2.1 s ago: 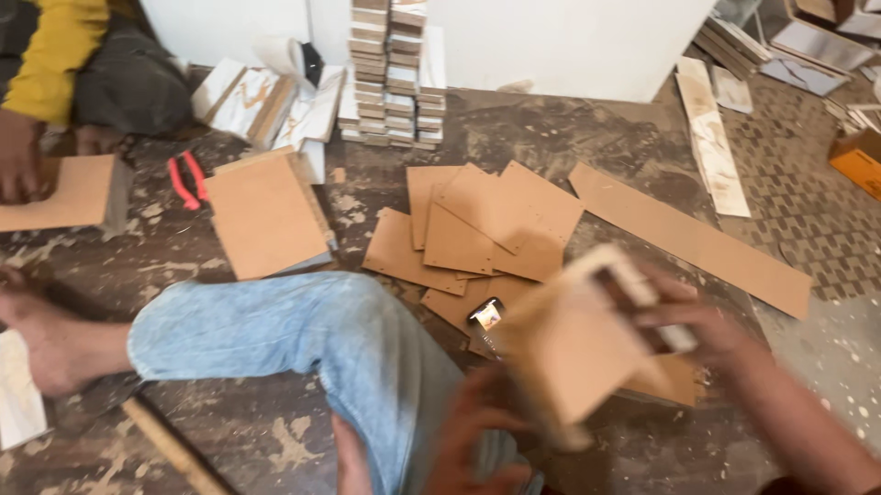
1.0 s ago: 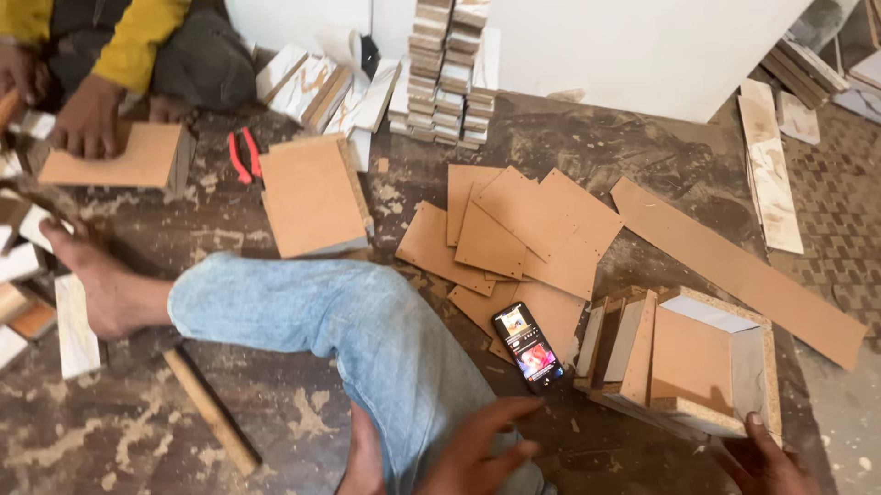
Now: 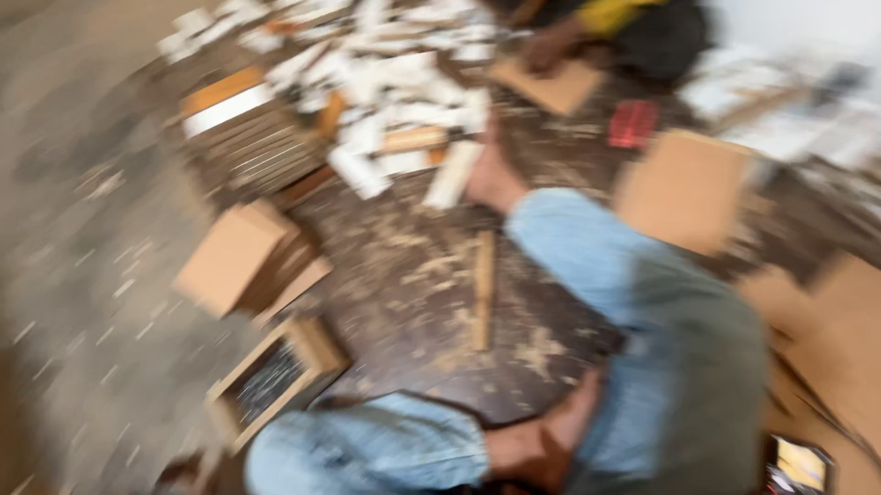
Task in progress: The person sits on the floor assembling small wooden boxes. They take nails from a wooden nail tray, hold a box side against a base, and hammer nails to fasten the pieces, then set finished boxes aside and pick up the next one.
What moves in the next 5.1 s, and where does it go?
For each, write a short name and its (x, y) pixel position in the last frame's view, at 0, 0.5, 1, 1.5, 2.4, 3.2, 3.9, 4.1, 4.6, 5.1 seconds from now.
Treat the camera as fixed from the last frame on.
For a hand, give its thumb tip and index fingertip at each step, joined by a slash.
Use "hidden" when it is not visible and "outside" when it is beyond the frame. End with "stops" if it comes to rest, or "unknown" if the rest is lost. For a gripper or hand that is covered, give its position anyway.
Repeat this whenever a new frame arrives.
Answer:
orange-faced wooden strip: (220, 91) (220, 91) (220, 91) (217, 100) (341, 263) (404, 298) (426, 303) (426, 303) (426, 303) hidden
white-faced wooden strip: (229, 110) (229, 110) (229, 110) (235, 122) (304, 221) (345, 251) stops
tan square base board: (227, 257) (227, 257) (227, 257) (227, 257) (227, 257) (227, 257) (240, 258) (229, 272) (214, 256) (431, 272)
left hand: (633, 418)/(659, 397) (280, 316)/(265, 307) (298, 321)/(294, 317) (315, 328)/(311, 324) (329, 308)/(328, 302) (400, 308)/(404, 301) (241, 294)/(208, 317) (217, 305)/(215, 318) (204, 286)/(201, 291) (416, 333)/(411, 322)

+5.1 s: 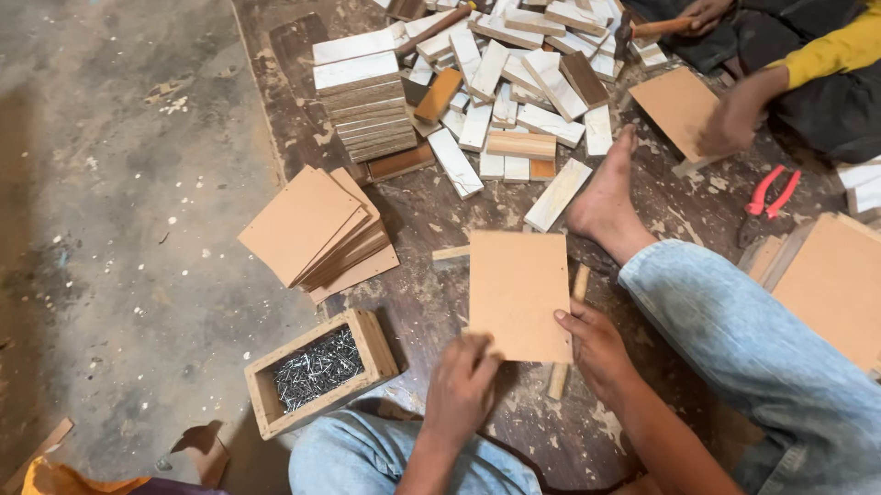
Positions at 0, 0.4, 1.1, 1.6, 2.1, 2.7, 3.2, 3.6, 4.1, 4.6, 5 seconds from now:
tan square base board: (519, 296) (493, 275) (488, 285) stops
left hand: (494, 361)/(492, 348) (472, 346)/(450, 312) (462, 348)/(452, 320) (459, 345)/(460, 330) (458, 345)/(464, 335) (343, 354)/(330, 349) (335, 354)/(332, 354) (333, 348)/(327, 350) (331, 350)/(329, 353) (337, 350)/(333, 351) (468, 317)/(463, 313)
right hand: (558, 309)/(544, 297) (518, 278)/(521, 251) (532, 330)/(528, 307) (534, 333)/(530, 315) stops

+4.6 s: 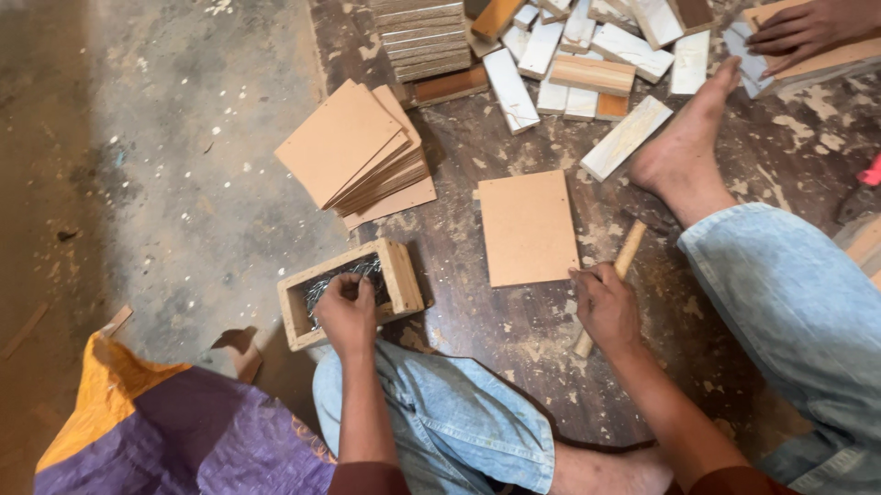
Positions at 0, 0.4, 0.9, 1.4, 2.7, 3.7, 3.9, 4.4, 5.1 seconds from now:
wooden-handled hammer: (615, 278) (615, 278) (615, 278) (615, 278) (628, 331) (640, 322) (634, 319) (603, 327) (548, 333)
small steel nail: hidden (514, 255) (538, 270) (575, 280) (577, 274) hidden hidden hidden hidden
small steel nail: hidden hidden hidden (518, 258) (518, 258) hidden hidden (494, 275) (499, 277)
left hand: (368, 277)/(364, 277) (505, 261)/(500, 256) (541, 272)/(544, 261) (568, 279)/(575, 273) (572, 274)/(569, 241) (529, 265)/(530, 240) (519, 256)/(520, 246) (491, 275)/(498, 264) (505, 281)/(500, 251)
right hand: (579, 281)/(572, 269) (581, 283)/(571, 271) (578, 285)/(571, 275) (590, 285)/(596, 273) (626, 373)/(641, 359) (634, 362)/(638, 364) (627, 357)/(628, 370) (606, 364)/(610, 371) (574, 375)/(586, 369)

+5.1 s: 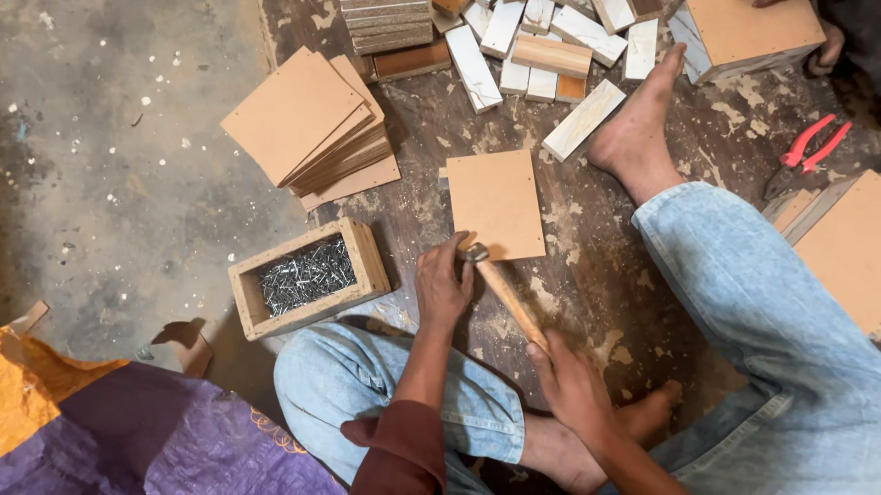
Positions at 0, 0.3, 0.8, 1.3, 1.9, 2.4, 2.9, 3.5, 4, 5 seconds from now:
white-faced wooden strip: hidden hidden hidden hidden (447, 175) (479, 173) (495, 284) hidden hidden hidden
tan square base board: (496, 205) (496, 205) (496, 205) (496, 205) (500, 209) (605, 297) (545, 225) (494, 228) stops
wooden-handled hammer: (515, 308) (516, 302) (528, 300) (533, 299) (587, 266) (608, 274) stops
left hand: (469, 261)/(464, 230) (470, 259)/(464, 231) (464, 259)/(465, 248) (464, 261)/(466, 254) (483, 259)/(474, 251) (450, 157)/(433, 157) (466, 286)/(468, 269) (466, 292)/(459, 273) (458, 290)/(455, 275) (435, 284)/(437, 276)
right hand: (537, 349)/(547, 343) (534, 339)/(544, 341) (550, 343)/(556, 340) (545, 341)/(551, 334) (595, 301)/(617, 287) (672, 296)/(664, 281) (562, 269)/(559, 251) (528, 282)/(531, 252) (537, 280)/(535, 259) (544, 275)/(538, 266)

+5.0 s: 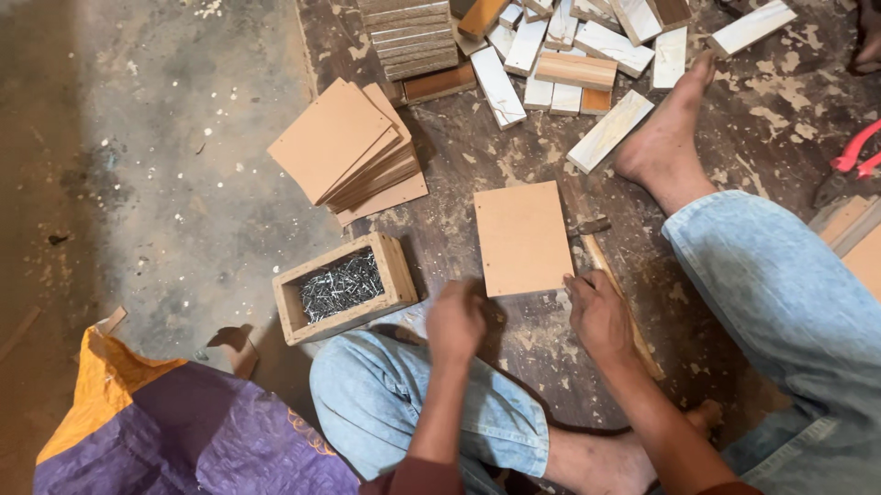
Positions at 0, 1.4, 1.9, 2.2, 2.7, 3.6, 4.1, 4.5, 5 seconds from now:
wooden-handled hammer: (614, 292) (614, 292) (614, 292) (614, 292) (614, 292) (614, 292) (625, 284) (639, 310) (630, 326)
small steel nail: hidden hidden (521, 275) (553, 283) (544, 282) (569, 288) (573, 289) (566, 284) (565, 288)
left hand: (463, 296)/(465, 288) (484, 266)/(484, 256) (519, 277)/(525, 262) (545, 283)/(552, 280) (537, 280)/(544, 273) (561, 291)/(568, 283) (565, 290)/(572, 283) (562, 289)/(568, 269) (557, 292)/(563, 266)
right hand: (572, 288)/(566, 278) (576, 292)/(569, 278) (573, 293)/(567, 282) (575, 296)/(567, 284) (574, 294)/(568, 282) (576, 297)/(572, 289) (612, 311)/(631, 296) (631, 351)/(617, 360) (627, 377)/(626, 375)

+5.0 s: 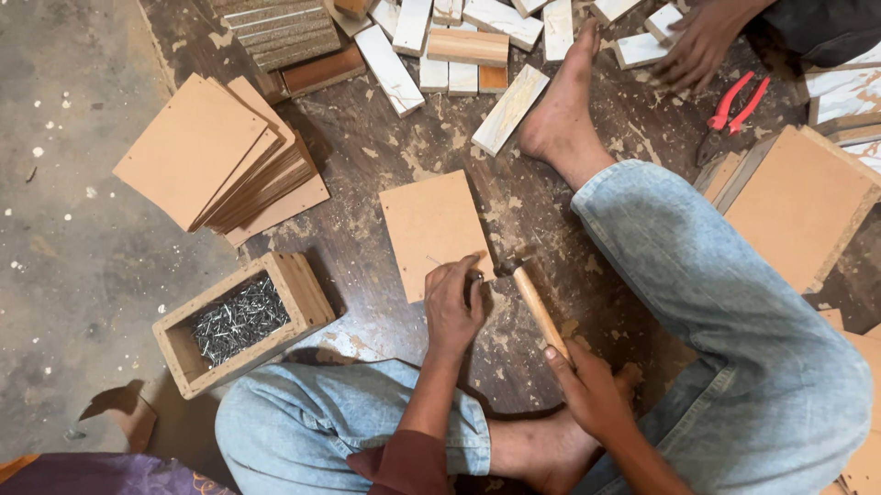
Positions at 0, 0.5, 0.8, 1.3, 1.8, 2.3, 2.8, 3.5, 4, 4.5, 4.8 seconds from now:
wooden-handled hammer: (542, 316) (537, 332) (549, 325) (531, 310) (541, 303) (531, 308) (530, 306) (483, 331) (496, 317) (514, 330) (515, 343)
small steel nail: (432, 260) (432, 260) hidden hidden hidden (394, 291) (416, 287) (417, 287) hidden hidden hidden
left hand: (475, 282)/(477, 255) (476, 279)/(474, 255) (474, 285)/(467, 246) (468, 288)/(465, 237) (426, 262)/(425, 247) (396, 291)/(399, 277) (422, 286)/(427, 278) (426, 292)/(418, 268) (420, 297)/(411, 271) (416, 296)/(417, 279) (416, 298)/(416, 280)
right hand: (552, 353)/(551, 351) (538, 357)/(550, 342) (547, 359)/(551, 345) (544, 349)/(559, 332) (544, 338)/(547, 346) (532, 349)/(534, 342) (531, 357)/(532, 332) (509, 365)/(516, 358) (520, 357)/(524, 349) (524, 364)/(526, 345) (514, 366)/(515, 348)

